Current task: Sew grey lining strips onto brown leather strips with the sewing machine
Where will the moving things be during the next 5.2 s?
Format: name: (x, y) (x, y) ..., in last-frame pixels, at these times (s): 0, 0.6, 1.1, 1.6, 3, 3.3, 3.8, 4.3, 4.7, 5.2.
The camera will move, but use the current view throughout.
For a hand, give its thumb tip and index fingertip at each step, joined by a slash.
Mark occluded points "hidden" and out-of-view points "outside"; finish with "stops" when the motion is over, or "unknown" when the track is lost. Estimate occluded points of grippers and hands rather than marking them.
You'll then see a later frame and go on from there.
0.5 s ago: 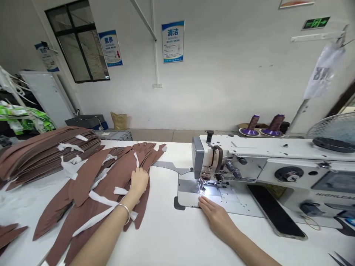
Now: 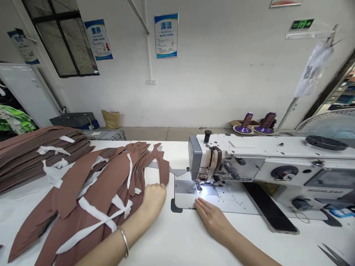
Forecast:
narrow brown leather strip: (163, 176) (153, 177) (180, 213) (195, 221) (196, 239) (203, 252) (204, 247) (206, 240) stops
narrow grey-backed lining strip: hidden hidden hidden (96, 207) (170, 206) (184, 210) (188, 205) (190, 202) (191, 200) (194, 198)
left hand: (157, 190)/(160, 191) (153, 183)/(151, 185) (180, 263)/(182, 256) (114, 184)/(115, 176) (175, 207)/(181, 194) (184, 216)/(189, 200) (191, 208)/(194, 196) (193, 206)/(196, 193) (194, 205)/(197, 193) (195, 201)/(198, 191)
right hand: (204, 211)/(192, 204) (202, 211)/(194, 205) (182, 209)/(175, 201) (199, 213)/(187, 206) (194, 221)/(189, 211) (199, 225)/(194, 215) (200, 224)/(198, 216) (203, 216)/(200, 212) (204, 214)/(200, 209) (204, 214)/(200, 206)

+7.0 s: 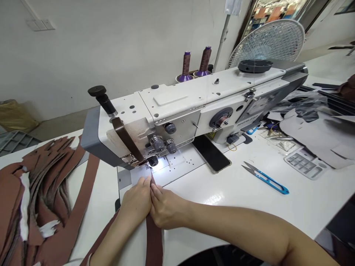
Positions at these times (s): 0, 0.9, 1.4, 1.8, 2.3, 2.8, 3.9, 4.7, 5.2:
narrow brown leather strip: (154, 232) (152, 201) (153, 187) (153, 184) (152, 183) (151, 177) (150, 175) hidden hidden
narrow grey-backed lining strip: (141, 177) (141, 176) (141, 177) (141, 176) (142, 175) (141, 173) (143, 170) hidden hidden
left hand: (147, 188)/(150, 178) (145, 189)/(150, 180) (146, 191)/(150, 185) (145, 190)/(149, 187) (145, 188)/(150, 188) (146, 186)/(152, 179) (145, 181)/(151, 179) (146, 180)/(150, 177) (144, 180)/(149, 173)
right hand: (152, 206)/(148, 198) (148, 219)/(146, 208) (145, 218)/(145, 204) (150, 215)/(146, 207) (150, 209)/(148, 206) (149, 199)/(145, 191) (153, 192)/(147, 185) (154, 189)/(149, 184) (155, 187)/(149, 183)

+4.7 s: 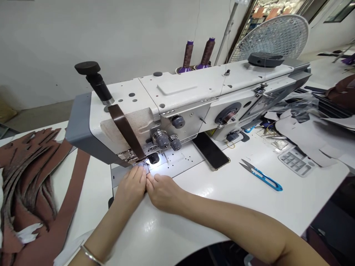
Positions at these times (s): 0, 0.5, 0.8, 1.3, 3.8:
left hand: (143, 178)/(146, 174) (141, 178)/(146, 170) (141, 177)/(146, 171) (135, 172)/(141, 168) (38, 128)/(51, 123)
right hand: (151, 187)/(145, 181) (152, 185)/(146, 181) (154, 185)/(146, 177) (156, 186)/(147, 177) (102, 264)/(69, 254)

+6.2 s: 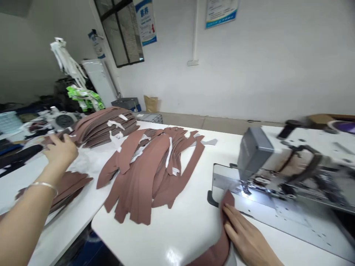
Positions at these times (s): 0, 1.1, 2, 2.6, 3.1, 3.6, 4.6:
narrow brown leather strip: (221, 244) (220, 233) (217, 241) (219, 237) (220, 242) (230, 246) (205, 147)
narrow grey-backed lining strip: (231, 257) outside outside outside outside outside (249, 176)
wide curved grey lining piece: hidden (128, 130) (188, 199) (183, 186) (195, 203) (213, 203) (196, 179)
right hand: (233, 229)/(229, 228) (234, 224)/(230, 227) (228, 220)/(232, 225) (230, 219)/(234, 226) (236, 217)/(236, 217) (250, 218)/(246, 216) (204, 196)/(202, 191)

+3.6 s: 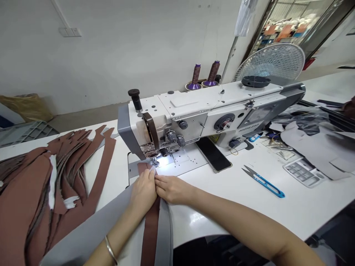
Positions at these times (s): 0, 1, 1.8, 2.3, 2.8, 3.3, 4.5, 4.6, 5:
narrow brown leather strip: (150, 229) (110, 146) stops
narrow grey-backed lining strip: (164, 235) (125, 175) stops
wide curved grey lining piece: (100, 228) (95, 197) stops
blue thread snips: (265, 182) (265, 182) (265, 182) (265, 182) (265, 182) (265, 182) (254, 188) (237, 187) (174, 171)
left hand: (150, 180)/(153, 171) (142, 158)/(145, 156) (150, 160)/(153, 160) (151, 166)/(152, 169) (155, 170)/(154, 175) (169, 194)/(170, 201) (156, 171)/(159, 173) stops
right hand: (156, 190)/(156, 189) (120, 202)/(118, 197) (161, 196)/(151, 189) (188, 152)/(182, 154) (197, 137)/(195, 144) (158, 167)/(158, 167) (251, 186)/(241, 178) (236, 188)/(227, 178) (174, 173)/(172, 164)

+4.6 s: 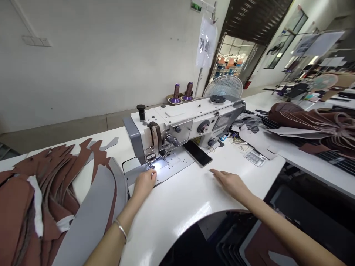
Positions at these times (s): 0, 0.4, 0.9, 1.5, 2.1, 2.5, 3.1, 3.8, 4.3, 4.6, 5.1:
blue thread snips: (219, 176) (170, 172) (189, 163) stops
left hand: (154, 174)/(156, 176) (154, 174)/(156, 174) (148, 170)/(151, 171) (147, 169)/(149, 169) (147, 169)/(146, 176) (148, 168)/(148, 175) (148, 168)/(148, 177) (149, 168)/(148, 174) (149, 168)/(150, 172) (148, 166)/(150, 169) (155, 171)/(155, 173)
right hand: (219, 176)/(211, 170) (171, 173)/(167, 166) (179, 163)/(177, 161) (167, 170)/(164, 170) (167, 170)/(164, 170) (166, 169)/(162, 168) (166, 170)/(162, 169) (163, 168)/(161, 169) (154, 166)/(155, 167) (159, 171)/(158, 173) (176, 176)/(174, 177)

